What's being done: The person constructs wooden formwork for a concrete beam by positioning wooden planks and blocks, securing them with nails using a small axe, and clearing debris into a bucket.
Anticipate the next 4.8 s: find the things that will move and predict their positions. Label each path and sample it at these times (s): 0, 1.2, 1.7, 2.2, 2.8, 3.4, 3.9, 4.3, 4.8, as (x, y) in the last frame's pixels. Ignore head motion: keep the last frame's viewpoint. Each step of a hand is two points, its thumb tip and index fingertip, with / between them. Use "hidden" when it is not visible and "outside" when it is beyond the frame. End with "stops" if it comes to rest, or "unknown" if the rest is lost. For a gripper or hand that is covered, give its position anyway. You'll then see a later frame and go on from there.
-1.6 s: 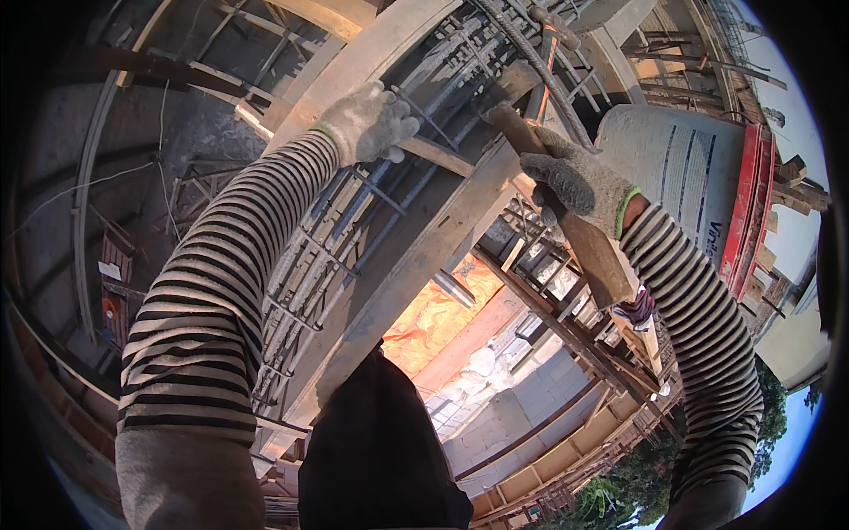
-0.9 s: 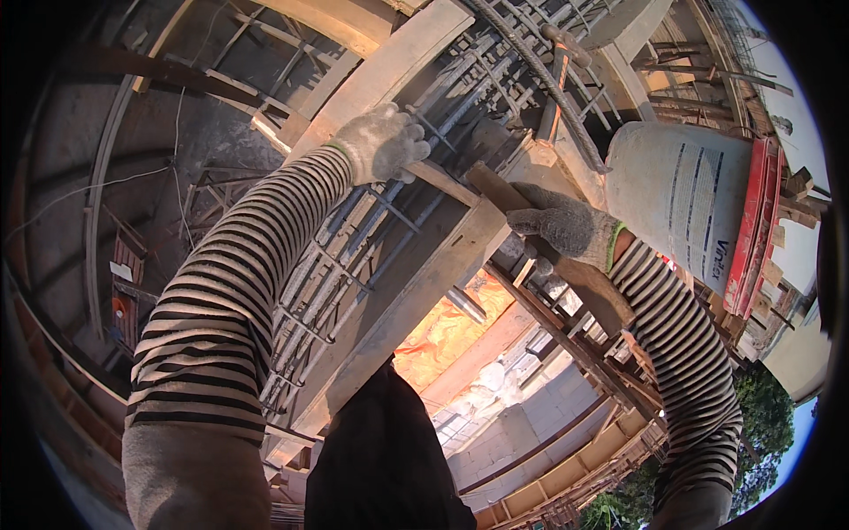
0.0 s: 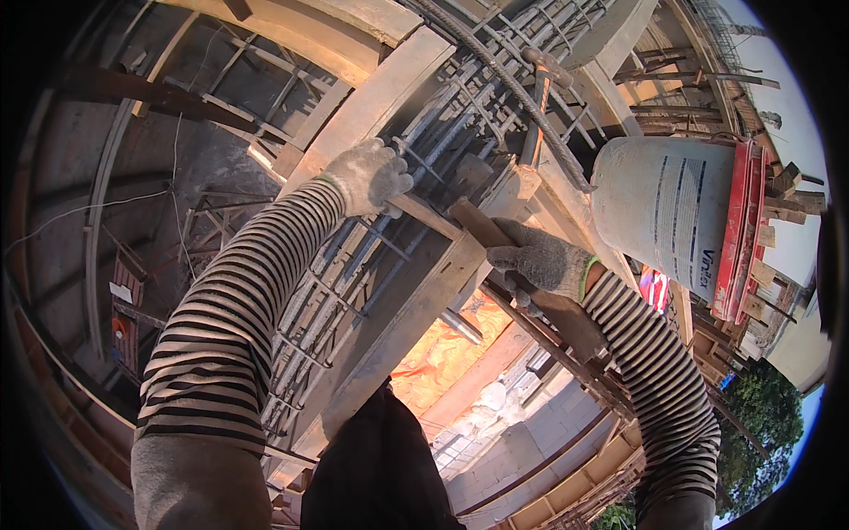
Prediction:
small axe with wooden handle: (511, 254) (495, 237) (386, 245) (387, 239) (378, 241) (420, 213) (475, 274) (546, 241) (509, 264)
short wooden spacer block: (422, 213) (389, 185) (404, 184) (398, 184) (402, 178) (415, 195) (427, 209) (431, 208) (431, 216)
left hand: (396, 213)/(397, 181) (442, 268)/(446, 213) (431, 199)/(448, 189) (430, 201)/(440, 190) (427, 198)/(447, 184) (472, 225)/(469, 190) (404, 198)/(418, 180) (403, 202)/(415, 179) (404, 212)/(413, 184)
right hand: (490, 260)/(489, 236) (499, 297)/(514, 261) (429, 252)/(412, 217) (429, 245)/(418, 215) (419, 247)/(410, 214) (467, 263)/(472, 226) (467, 309)/(472, 309) (549, 244)/(537, 251) (505, 243)/(506, 245)

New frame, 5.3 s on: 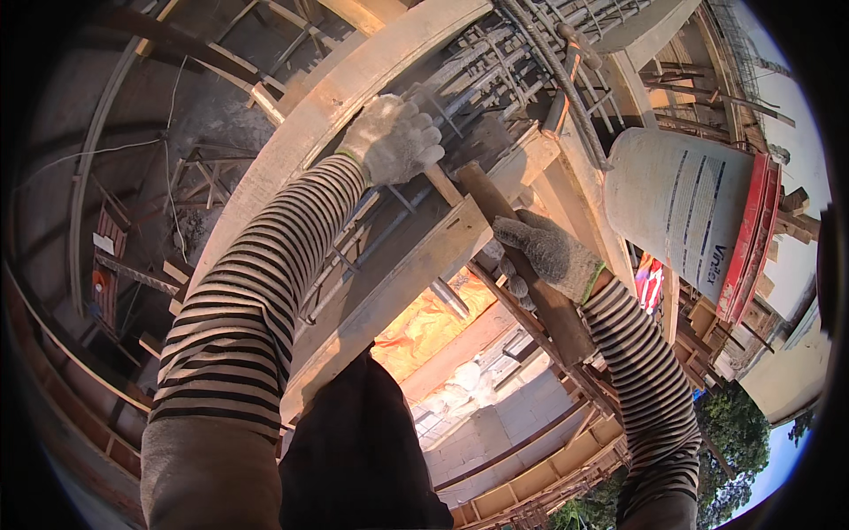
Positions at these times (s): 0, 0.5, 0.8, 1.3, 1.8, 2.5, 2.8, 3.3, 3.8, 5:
small axe with wooden handle: (511, 232) (457, 143) (450, 134) (479, 145) (454, 256) (446, 244) (469, 232) (481, 230) (529, 245) (449, 240)
short wooden spacer block: (438, 179) (410, 132) (411, 133) (396, 123) (425, 162) (426, 162) (426, 162) (427, 165) (438, 164) (424, 148)
left hand: (422, 152)/(418, 140) (470, 202)/(460, 191) (468, 197)/(458, 186) (445, 205)/(449, 164) (393, 143)/(411, 113) (387, 140)/(402, 121) (387, 137)/(397, 121) (385, 136)/(396, 123) (418, 152)/(428, 116) (367, 344)/(334, 307)
right hand: (501, 222)/(501, 238) (495, 188)/(504, 151) (480, 172)/(486, 143) (486, 203)/(501, 192) (495, 290)/(495, 258) (480, 287)/(486, 241) (488, 282)/(493, 244) (466, 261)/(472, 262) (498, 269)/(515, 270) (460, 287)/(481, 267)

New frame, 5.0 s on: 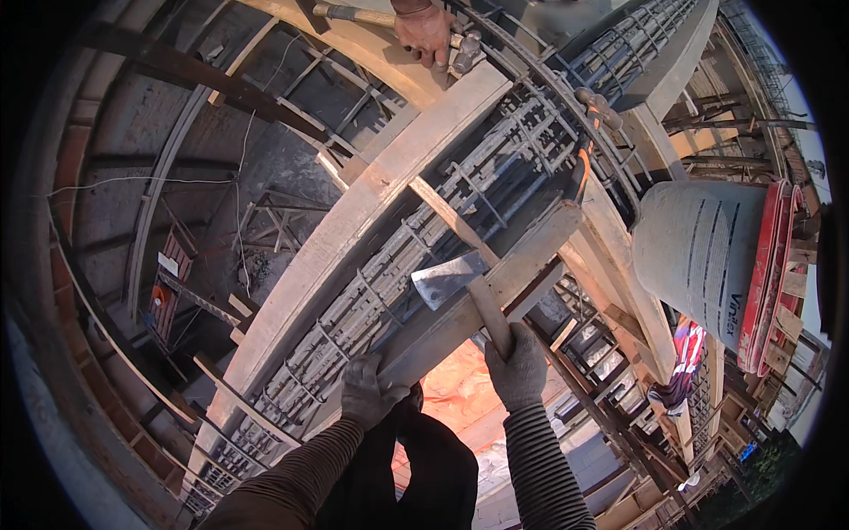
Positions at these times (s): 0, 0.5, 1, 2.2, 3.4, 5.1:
small axe with wooden handle: (480, 302) (434, 284) (436, 318) stops
steel crowbar: (228, 440) (228, 440) (228, 440) (266, 438) (360, 245) (409, 324)
left hand: (406, 391)/(380, 356) (424, 392)/(404, 356) (426, 384)/(410, 356) (274, 453)/(272, 454) (334, 270)/(310, 253) (323, 266)/(300, 250)
right hand: (490, 345)/(511, 327) (449, 325)/(471, 299) (390, 367)/(388, 341) (386, 376)/(384, 352) (554, 294)/(542, 266) (420, 418)/(437, 411)

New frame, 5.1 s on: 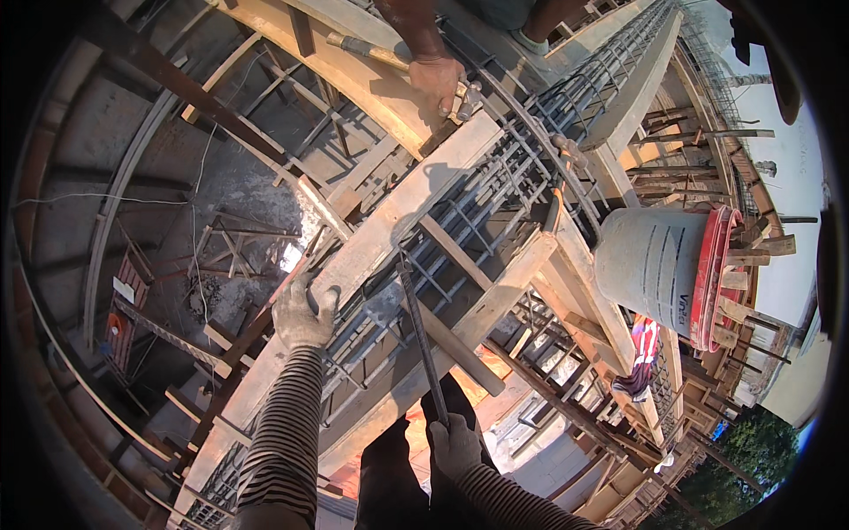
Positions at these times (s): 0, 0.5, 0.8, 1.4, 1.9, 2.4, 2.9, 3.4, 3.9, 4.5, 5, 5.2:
steel crowbar: (423, 344) (457, 396) (546, 385) (715, 407) (767, 361) (723, 345) (715, 332) (720, 329) (720, 326) stops
left hand: (335, 294)/(308, 279) (402, 331)/(408, 321) (329, 272)/(316, 265) (285, 248)/(267, 251) (295, 251)/(282, 249) (321, 254)/(306, 254) (295, 246)/(275, 253) (289, 249)/(270, 259) (287, 244)/(269, 250) (295, 240)/(283, 244) (307, 244)/(296, 246) (307, 241)/(295, 241)
right hand: (433, 427)/(445, 420) (473, 458)/(483, 452) (513, 458)/(518, 454) (657, 405)/(641, 405) (757, 346)/(748, 344) (730, 340)/(726, 336) (697, 341)/(704, 340) (710, 340)/(717, 331) unknown

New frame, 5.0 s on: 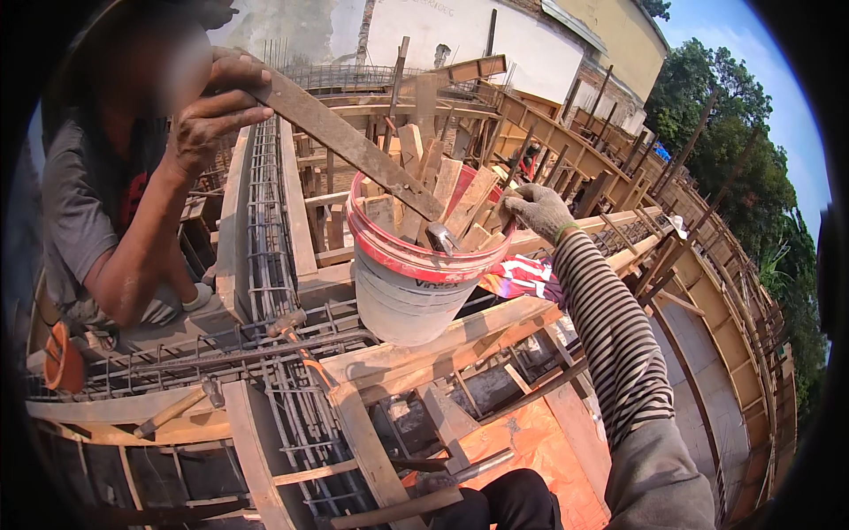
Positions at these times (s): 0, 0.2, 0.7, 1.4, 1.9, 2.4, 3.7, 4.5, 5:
long wooden slat: (501, 212) (503, 207) (532, 177) (583, 182) (551, 162) (536, 176) (538, 159) (443, 183) (438, 195)
right hand: (507, 203)/(513, 200) (512, 181)/(515, 185) (558, 109)/(554, 105) (648, 109)/(656, 113) (556, 78)/(571, 74) (569, 100)/(581, 101) (548, 78)/(575, 63) (476, 117)/(492, 111) (488, 154)/(494, 146)

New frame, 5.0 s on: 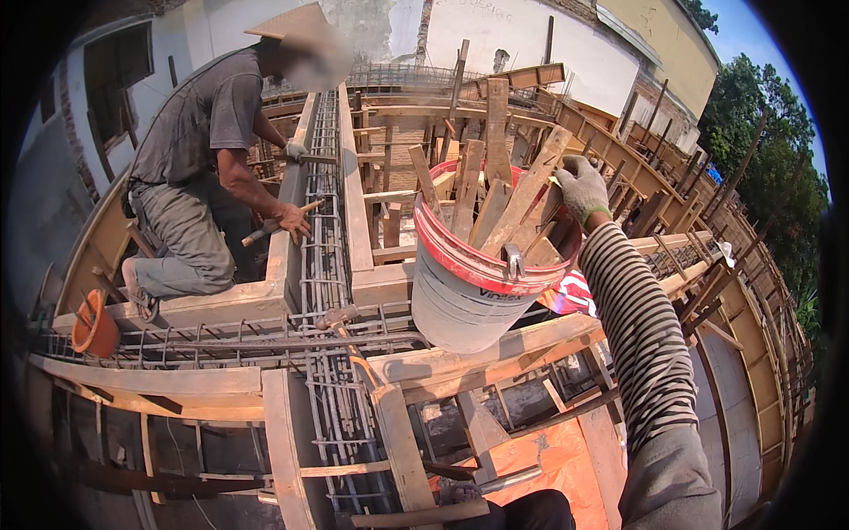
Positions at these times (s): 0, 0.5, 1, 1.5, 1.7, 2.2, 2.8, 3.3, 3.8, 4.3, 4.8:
brown wooden slat: (424, 179) (424, 179) (424, 179) (424, 179) (430, 161) (553, 124) (496, 412) (467, 471) (462, 499) outside (478, 512)
right hand: (553, 168)/(558, 159) (516, 188)/(534, 178) (524, 175)/(534, 168) (429, 168)/(458, 147) (418, 166)/(444, 159) (631, 66)/(623, 81) (641, 398)/(628, 401) (589, 472)/(559, 482) (572, 500)/(545, 503) (558, 524)/(532, 518) (573, 516)/(555, 514)

